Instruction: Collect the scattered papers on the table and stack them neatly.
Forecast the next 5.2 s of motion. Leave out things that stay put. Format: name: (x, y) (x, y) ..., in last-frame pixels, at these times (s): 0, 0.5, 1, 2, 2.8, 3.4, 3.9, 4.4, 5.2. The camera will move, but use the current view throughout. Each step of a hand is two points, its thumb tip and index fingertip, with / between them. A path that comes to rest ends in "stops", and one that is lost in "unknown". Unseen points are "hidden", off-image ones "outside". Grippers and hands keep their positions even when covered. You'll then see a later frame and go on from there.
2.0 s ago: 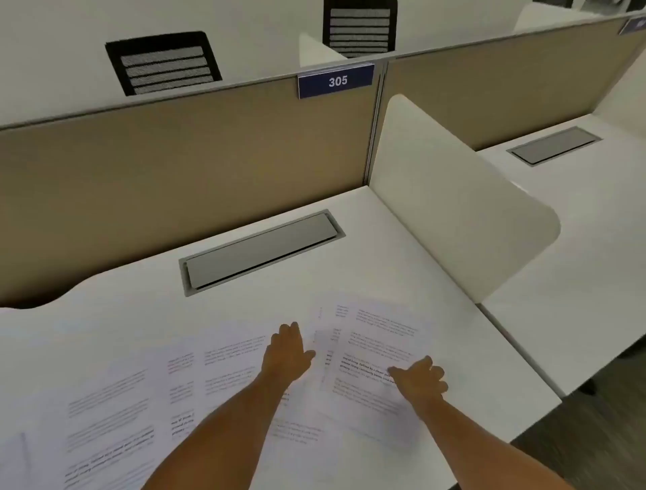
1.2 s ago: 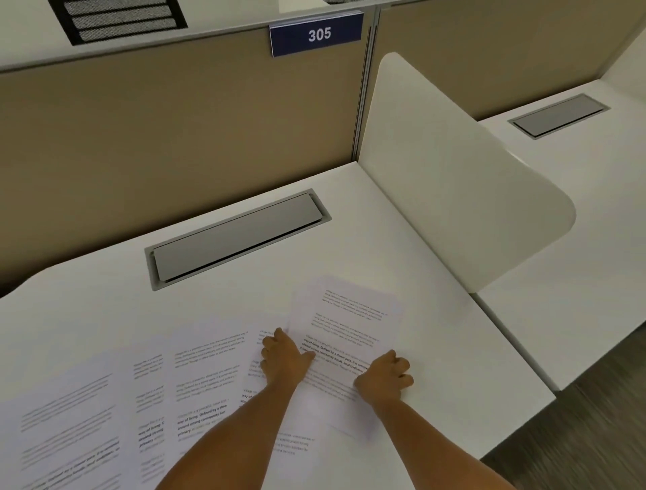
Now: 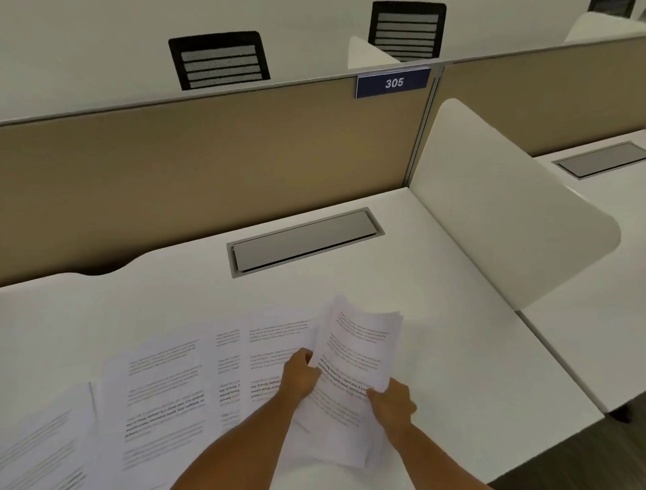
stack of printed papers: (348, 379) (348, 373) (351, 371) (287, 357) (278, 374) (269, 370) (272, 366) (205, 375) (171, 401)
left hand: (318, 372)/(317, 361) (324, 372)/(310, 362) (318, 371)/(303, 363) (263, 377)/(261, 366) (246, 371)/(228, 376) (243, 373)/(226, 372) (245, 369)/(222, 353) (168, 380)/(160, 371) (138, 407)/(119, 406)
right hand: (367, 391)/(370, 386) (365, 382)/(381, 376) (365, 373)/(364, 367) (316, 363)/(314, 345) (301, 369)/(315, 352) (289, 367)/(305, 350) (291, 366)/(296, 351) (229, 371)/(232, 354) (193, 391)/(206, 375)

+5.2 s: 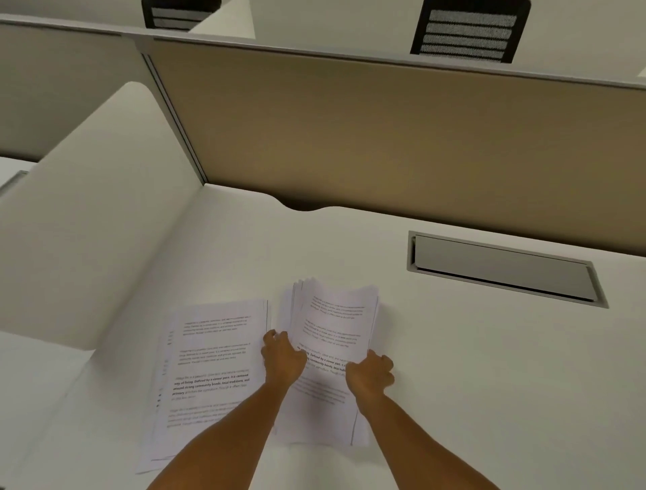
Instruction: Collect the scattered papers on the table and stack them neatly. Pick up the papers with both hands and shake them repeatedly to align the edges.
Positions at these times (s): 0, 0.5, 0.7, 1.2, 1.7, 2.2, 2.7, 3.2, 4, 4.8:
stack of printed papers: (328, 362) (329, 364) (332, 366) (279, 357) (217, 379) (215, 376) (229, 363) (343, 357) (434, 397) (439, 394)
left hand: (303, 351)/(286, 338) (312, 351)/(284, 339) (316, 358)/(285, 339) (253, 350)/(245, 335) (194, 371)/(188, 362) (188, 369)/(171, 371) (199, 362)/(190, 353) (304, 376)/(308, 333) (409, 383)/(400, 357) (405, 378)/(401, 363)
right hand: (351, 367)/(362, 356) (351, 365)/(372, 361) (351, 369)/(358, 357) (304, 356)/(309, 339) (246, 375)/(249, 359) (235, 371)/(257, 351) (250, 365)/(259, 347) (377, 382)/(379, 348) (468, 401)/(476, 383) (483, 402)/(480, 393)

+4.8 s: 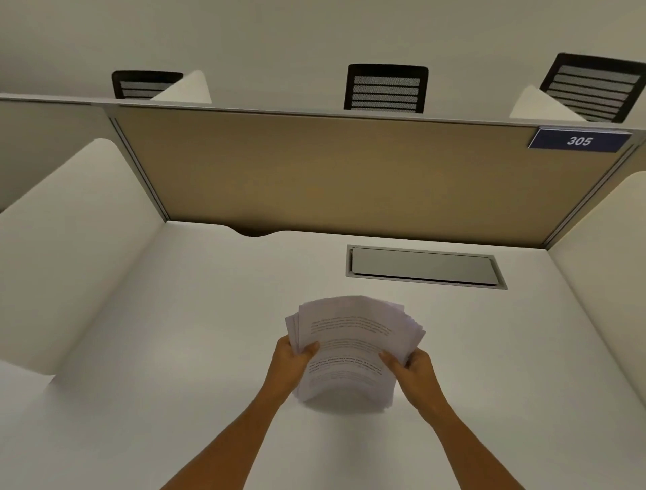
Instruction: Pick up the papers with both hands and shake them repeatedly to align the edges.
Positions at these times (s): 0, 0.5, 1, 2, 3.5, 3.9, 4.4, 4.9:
stack of printed papers: (349, 351) (357, 355) (354, 353) (357, 355) (356, 350) (351, 336) stops
left hand: (322, 341)/(320, 330) (332, 344)/(327, 331) (328, 332)/(324, 324) (332, 361)/(329, 347) (314, 339)/(309, 335) (314, 344)/(301, 332) (310, 353)/(306, 341) (310, 355)/(305, 342)
right hand: (382, 351)/(381, 346) (383, 345)/(386, 332) (383, 338)/(384, 333) (378, 363)/(375, 356) (399, 350)/(399, 346) (392, 356)/(392, 343) stops

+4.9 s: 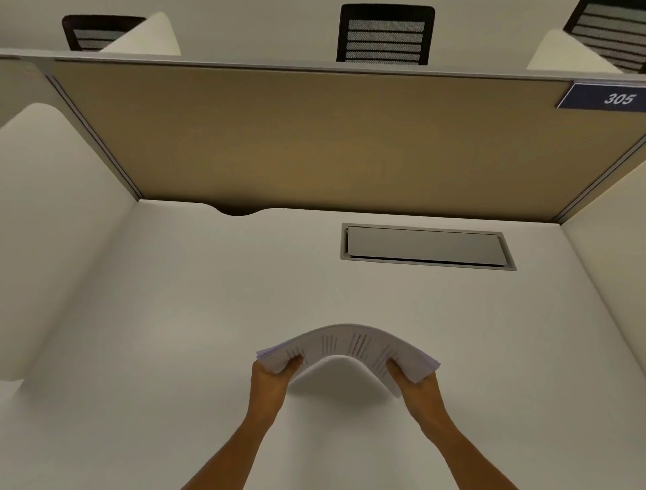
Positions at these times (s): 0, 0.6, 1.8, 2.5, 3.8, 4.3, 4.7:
stack of printed papers: (345, 341) (348, 339) (350, 340) (346, 335) (344, 331) (366, 347) (346, 337)
left hand: (301, 359)/(295, 346) (308, 365)/(300, 352) (322, 321)/(326, 320) (314, 333)/(315, 317) (307, 349)/(309, 336) (323, 317)/(322, 269) (300, 321)/(301, 323)
right hand: (390, 362)/(391, 349) (382, 370)/(385, 355) (395, 313)/(394, 316) (375, 337)/(371, 322) (377, 337)/(374, 337) (381, 319)/(375, 319) (401, 342)/(397, 337)

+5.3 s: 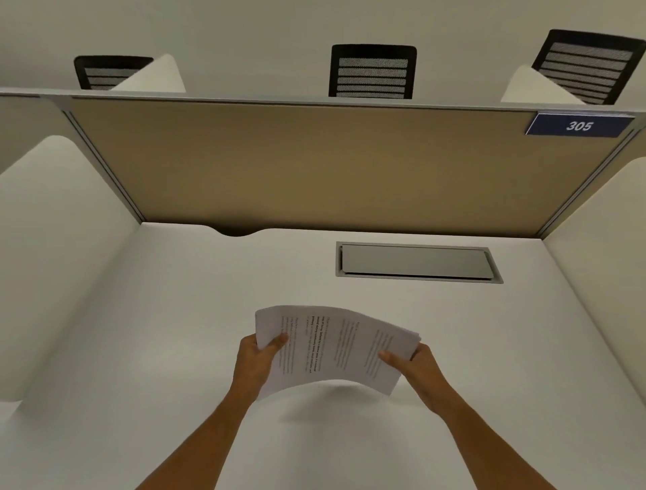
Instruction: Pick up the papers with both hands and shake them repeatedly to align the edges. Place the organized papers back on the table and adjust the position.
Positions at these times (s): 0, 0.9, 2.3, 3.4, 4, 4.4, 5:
stack of printed papers: (333, 348) (337, 342) (338, 386) (205, 310) (149, 286) stops
left hand: (285, 334)/(284, 333) (297, 365)/(293, 352) (300, 366)/(302, 365) (164, 312)/(168, 312) (113, 288)/(112, 297) (112, 283)/(115, 286) (116, 289)/(117, 289)
right hand: (379, 351)/(379, 341) (378, 352)/(382, 343) (370, 335)/(364, 331) (248, 318)/(244, 312) (185, 295)/(177, 293) (178, 291)/(172, 289) (178, 295)/(175, 294)

